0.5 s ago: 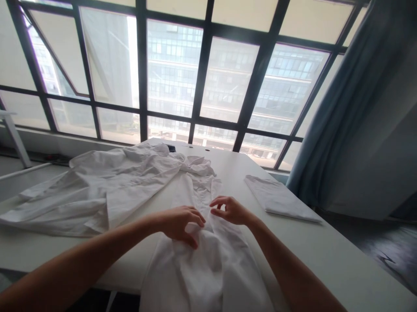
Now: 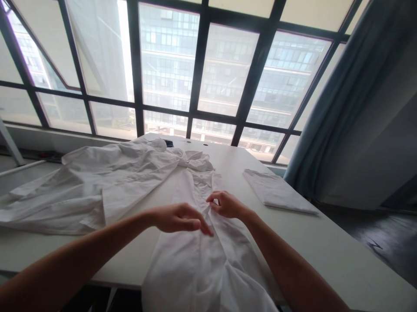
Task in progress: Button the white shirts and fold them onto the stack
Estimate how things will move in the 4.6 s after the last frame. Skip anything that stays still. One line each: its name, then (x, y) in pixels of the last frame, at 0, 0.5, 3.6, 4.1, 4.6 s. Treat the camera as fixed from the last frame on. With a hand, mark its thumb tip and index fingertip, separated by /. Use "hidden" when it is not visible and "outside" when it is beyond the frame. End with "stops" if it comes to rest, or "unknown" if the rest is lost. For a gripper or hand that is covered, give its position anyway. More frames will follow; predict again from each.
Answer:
white button-up shirt: (203, 253) (204, 253) (196, 239) (197, 244) (197, 243)
left hand: (201, 233)/(207, 243) (187, 217)/(168, 218) (210, 198)/(203, 201) (198, 197)/(199, 198) (201, 195)/(200, 197)
right hand: (211, 207)/(205, 206) (213, 214)/(217, 213) (204, 197)/(209, 195) (201, 197)/(207, 199) (204, 194)/(205, 198)

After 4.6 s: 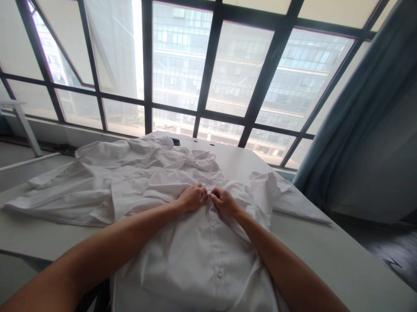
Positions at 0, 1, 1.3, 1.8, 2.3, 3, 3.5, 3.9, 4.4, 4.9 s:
left hand: (207, 195)/(206, 197) (208, 196)/(206, 199) (207, 195)/(208, 198) (206, 197)/(207, 199) (205, 202)/(199, 208) (197, 189)/(198, 187) (195, 178)/(191, 183) (194, 178)/(192, 177) (198, 190)/(199, 182) (188, 175)/(182, 177)
right hand: (210, 194)/(211, 198) (212, 196)/(213, 201) (211, 195)/(212, 199) (214, 197)/(215, 201) (211, 192)/(212, 191) (220, 188)/(222, 182) (220, 181)/(220, 179) (224, 181)/(225, 180) (237, 180)/(237, 183) (224, 181)/(226, 197)

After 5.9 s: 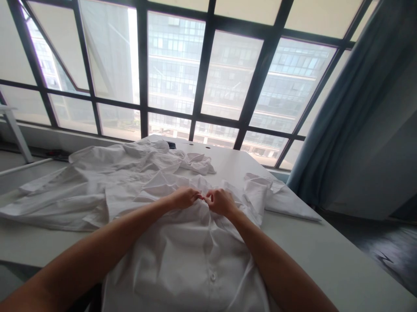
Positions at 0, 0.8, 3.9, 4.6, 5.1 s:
white button-up shirt: (194, 244) (193, 244) (138, 159) (120, 174) (120, 174)
white button-up shirt: (288, 202) (288, 202) (288, 202) (278, 200) (205, 217)
left hand: (199, 196)/(199, 203) (201, 195)/(200, 196) (136, 129)/(130, 122) (153, 173)/(149, 168) (184, 200)/(177, 192)
right hand: (205, 197)/(208, 200) (202, 194)/(204, 200) (201, 148)/(203, 137) (247, 192)/(251, 193) (220, 201)/(224, 195)

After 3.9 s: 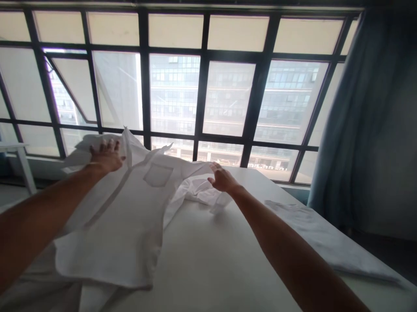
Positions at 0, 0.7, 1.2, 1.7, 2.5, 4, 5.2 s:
white button-up shirt: (127, 212) (101, 226) stops
white button-up shirt: (326, 243) (320, 244) (224, 287) (215, 260) outside (226, 310) outside
left hand: (133, 164)/(126, 155) (152, 213)/(148, 205) (192, 260)/(182, 243) (192, 244)/(186, 231) (183, 240)/(188, 242) unknown
right hand: (209, 179)/(209, 165) (274, 233)/(279, 232) (243, 257)/(245, 244) (241, 241)/(242, 238) unknown

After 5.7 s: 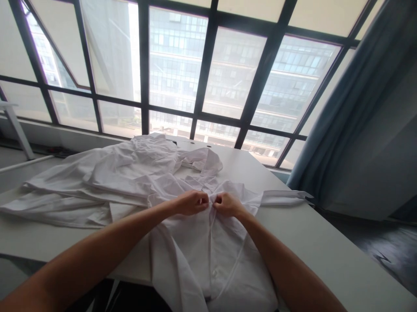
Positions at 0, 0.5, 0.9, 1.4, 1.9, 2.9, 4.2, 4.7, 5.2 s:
white button-up shirt: (212, 243) (214, 245) (214, 249) (213, 244) (212, 248) stops
left hand: (204, 206)/(204, 209) (203, 198)/(203, 199) (197, 197)/(187, 200) (191, 185)/(190, 185) (197, 177)/(198, 181) (182, 183)/(184, 181) (204, 222)/(204, 223) (206, 201)/(207, 203) (209, 199)/(203, 203)
right hand: (218, 206)/(217, 209) (215, 195)/(215, 200) (217, 195)/(223, 208) (220, 192)/(220, 194) (228, 189)/(230, 187) (231, 190)/(233, 190) (206, 203)/(206, 201) (206, 196)/(204, 200) (206, 201)/(206, 205)

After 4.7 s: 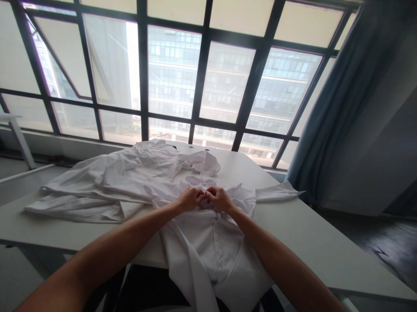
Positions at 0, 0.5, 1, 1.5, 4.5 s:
white button-up shirt: (215, 239) (214, 239) (213, 233) (214, 234) (136, 173)
left hand: (205, 197)/(207, 199) (208, 194)/(203, 198) (192, 183)/(192, 186) (174, 199)/(174, 196) (169, 167)/(167, 167)
right hand: (205, 193)/(204, 196) (206, 197)/(206, 201) (225, 185)/(225, 186) (250, 202)/(255, 199) (217, 195)/(216, 190)

